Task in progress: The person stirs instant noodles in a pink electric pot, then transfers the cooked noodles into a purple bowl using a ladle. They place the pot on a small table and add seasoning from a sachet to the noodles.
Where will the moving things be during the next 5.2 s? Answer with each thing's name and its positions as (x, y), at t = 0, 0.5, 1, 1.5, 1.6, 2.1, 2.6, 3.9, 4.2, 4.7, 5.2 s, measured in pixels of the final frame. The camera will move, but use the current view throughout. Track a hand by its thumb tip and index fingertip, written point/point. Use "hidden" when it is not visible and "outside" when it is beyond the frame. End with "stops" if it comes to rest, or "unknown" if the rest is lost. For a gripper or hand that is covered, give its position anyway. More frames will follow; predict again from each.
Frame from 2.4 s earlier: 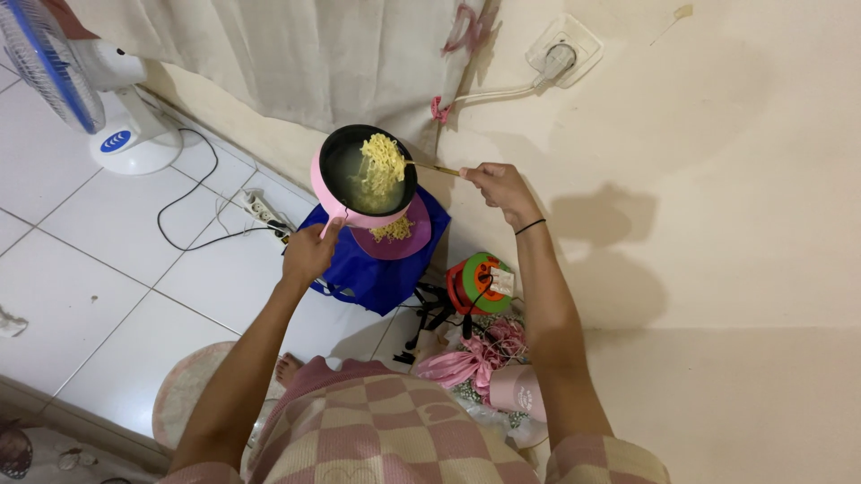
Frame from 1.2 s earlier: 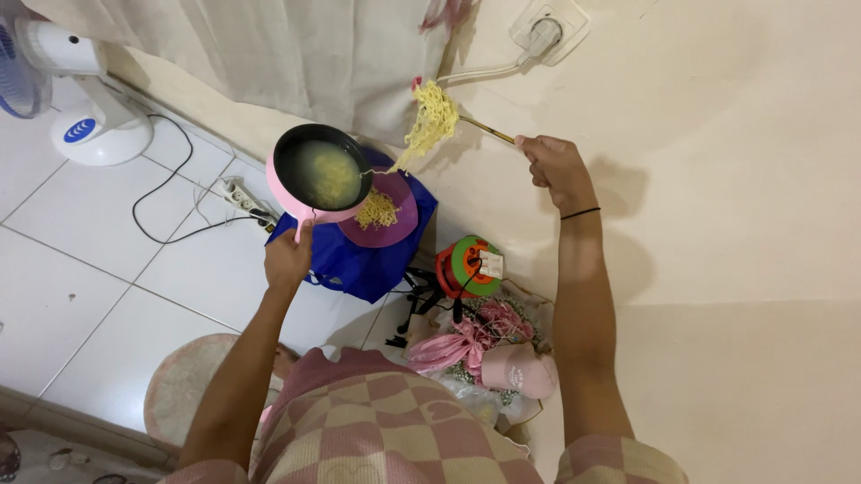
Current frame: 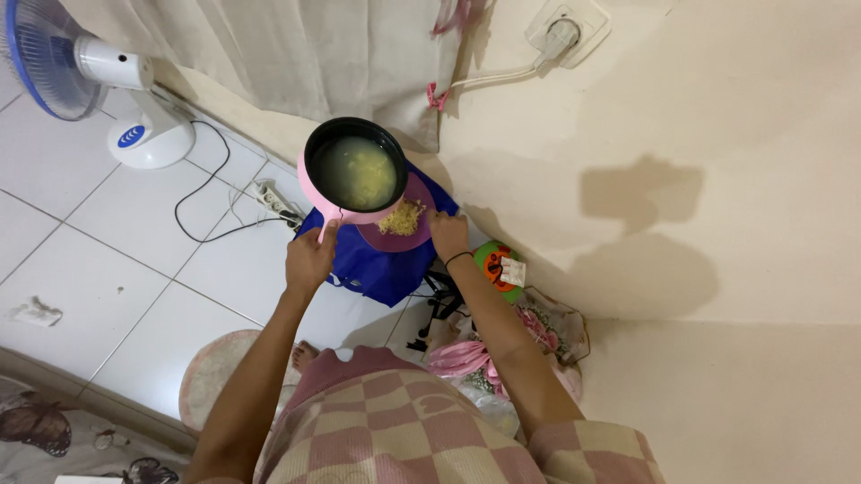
pink electric pot: (352, 169) (365, 159) (380, 144) (399, 163) (403, 171) (404, 186) (405, 200) (432, 214) (440, 213) stops
gold metal ladle: (428, 211) (446, 203) (468, 193) (511, 156) (502, 162) (497, 173) (494, 169) (513, 195) (508, 200) (515, 210) (528, 175)
left hand: (336, 223)/(334, 249) (347, 211)/(343, 238) (357, 196)/(352, 229) (375, 222)/(362, 248) (378, 230)/(365, 248) (387, 254)/(368, 276) (376, 277)/(357, 296) (392, 288)/(375, 304) (401, 283)/(382, 302) (401, 279)/(384, 298) (401, 275)/(381, 296)
right hand: (438, 220)/(437, 221) (456, 221)/(447, 211) (492, 211)/(492, 209) (550, 194)/(542, 185) (548, 185)/(541, 178) (559, 160)/(543, 158) (560, 159)/(541, 155) (581, 187)/(562, 183) (566, 192)/(548, 188) (579, 188)/(562, 190) (592, 159)/(572, 157)

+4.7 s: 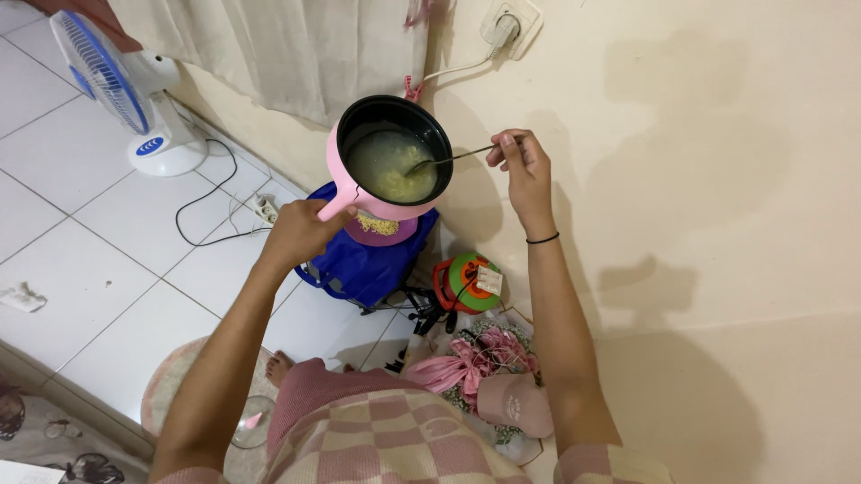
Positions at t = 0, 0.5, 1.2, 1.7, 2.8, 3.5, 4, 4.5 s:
pink electric pot: (391, 155) (391, 152) (401, 159) (397, 161) (388, 159) (380, 157) (366, 152) (365, 145)
gold metal ladle: (456, 157) (463, 120) (464, 117) (454, 108) (455, 175) (425, 194) (413, 201) (404, 205)
left hand: (352, 215)/(336, 235) (353, 212)/(334, 232) (359, 210)/(328, 229) (356, 211)/(319, 230) (351, 222)/(337, 235) (348, 226)/(332, 239) (340, 222)/(325, 235) (339, 216)/(325, 230)
right hand: (508, 136)/(496, 140) (514, 103)/(501, 107) (495, 72)/(488, 87) (496, 77)/(486, 89) (504, 154)/(493, 158) (484, 183)/(470, 185) (470, 206)/(455, 205) (457, 218)/(440, 214)

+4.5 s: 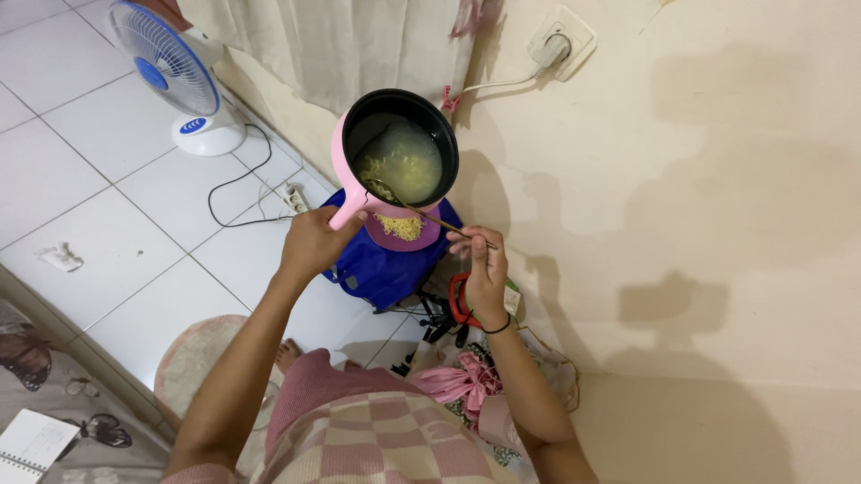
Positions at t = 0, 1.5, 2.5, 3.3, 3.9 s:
pink electric pot: (397, 152) (375, 152) (352, 140) (319, 133) (327, 135)
gold metal ladle: (428, 218) (429, 167) (511, 136) (417, 199) (447, 165)
left hand: (362, 221)/(347, 233) (343, 220)/(332, 236) (321, 198)/(310, 212) (288, 191)/(280, 207) (292, 191)/(285, 204)
right hand: (481, 238)/(464, 231) (493, 173)/(479, 172) (578, 175)/(565, 169) (420, 209)/(416, 199) (484, 204)/(477, 196)

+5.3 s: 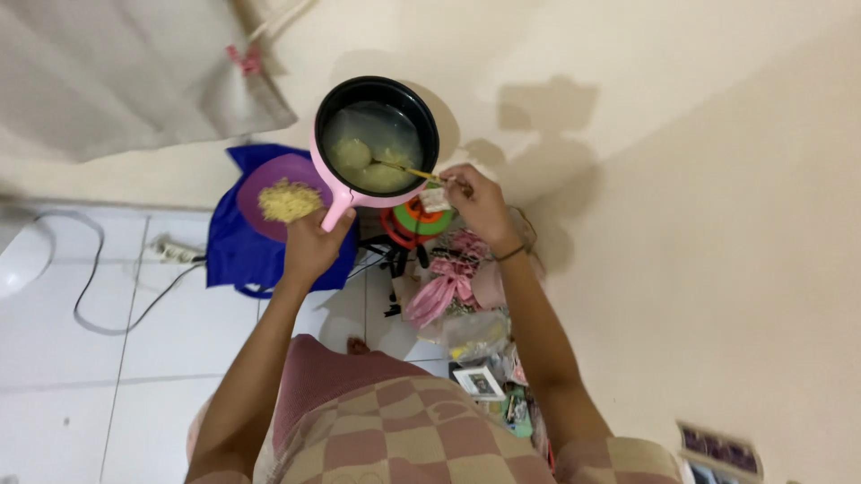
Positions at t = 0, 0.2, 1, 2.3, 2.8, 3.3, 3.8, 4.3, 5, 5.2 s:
pink electric pot: (375, 140) (422, 130) (472, 233) (444, 360) (466, 311) (462, 300) (414, 384) (397, 413) (426, 404) (429, 406)
gold metal ladle: (398, 167) (438, 157) (472, 262) (458, 387) (470, 335) (467, 323) (424, 392) (406, 430) (418, 429) (420, 427)
left hand: (350, 214)/(340, 235) (379, 193)/(367, 207) (397, 255)/(377, 262) (374, 384)/(352, 390) (401, 336)/(381, 344) (396, 332)/(376, 345) (351, 419)/(333, 431) (334, 445)/(319, 451) (369, 417)/(362, 413) (376, 420)/(371, 413)
right hand: (452, 186)/(441, 176) (480, 181)/(482, 174) (477, 296)/(488, 309) outside (551, 475)/(553, 482) (561, 460)/(563, 465) outside outside (469, 427)/(468, 426) (461, 424)/(458, 423)

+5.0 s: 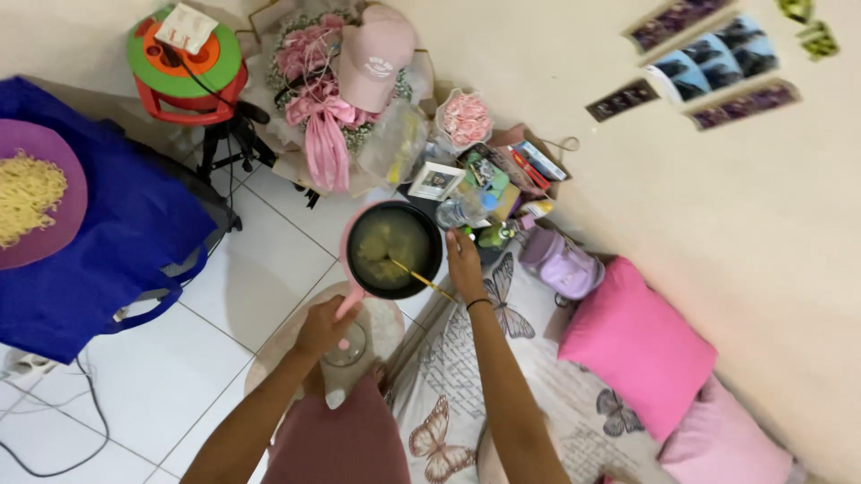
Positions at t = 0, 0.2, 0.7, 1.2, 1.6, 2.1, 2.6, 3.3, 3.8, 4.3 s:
pink electric pot: (393, 250) (403, 247) (394, 236) (379, 237) (375, 232) (359, 235) stops
gold metal ladle: (412, 273) (415, 267) (409, 252) (392, 249) (394, 245) (371, 249) stops
silver-white seasoning sachet: (187, 28) (187, 28) (187, 28) (187, 28) (187, 28) (187, 28) (187, 28) (187, 28) (187, 28) (166, 56)
left hand: (357, 310)/(349, 311) (371, 301)/(363, 299) (377, 272)/(368, 282) (363, 267)/(357, 275) (357, 266)/(346, 263) (264, 356)/(259, 348) (36, 371)/(55, 359) outside outside outside
right hand: (449, 230)/(449, 230) (442, 234)/(442, 234) (443, 224)/(447, 217) (400, 256)/(411, 261) (401, 255)/(405, 261) (378, 279)/(375, 275) (198, 166)/(217, 191) outside (158, 30)/(185, 13) (171, 65)/(176, 28)

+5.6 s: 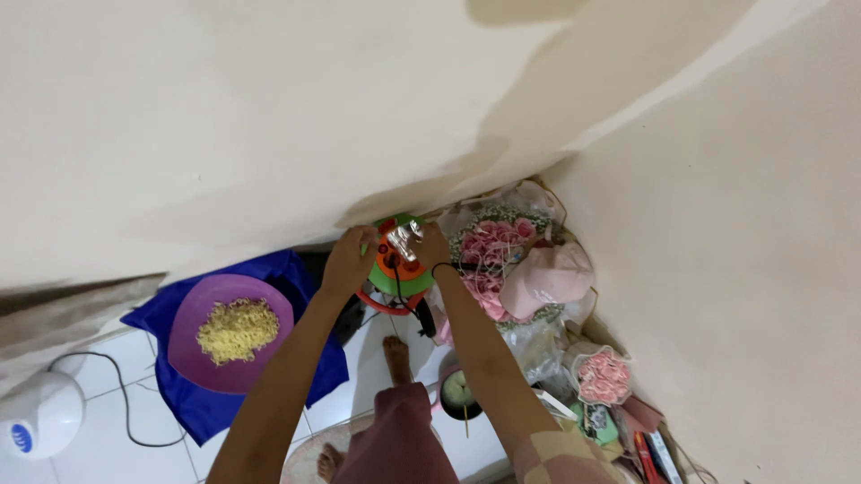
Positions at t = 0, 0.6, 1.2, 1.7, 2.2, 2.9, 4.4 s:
silver-white seasoning sachet: (405, 239) (331, 301) outside outside outside outside outside
left hand: (377, 243)/(375, 231) (332, 285)/(330, 260) outside outside outside/(66, 466) (85, 469)/(100, 431) outside
right hand: (410, 237)/(415, 223) (338, 291)/(350, 271) (142, 475)/(138, 429) outside/(51, 475) outside/(49, 481) outside outside

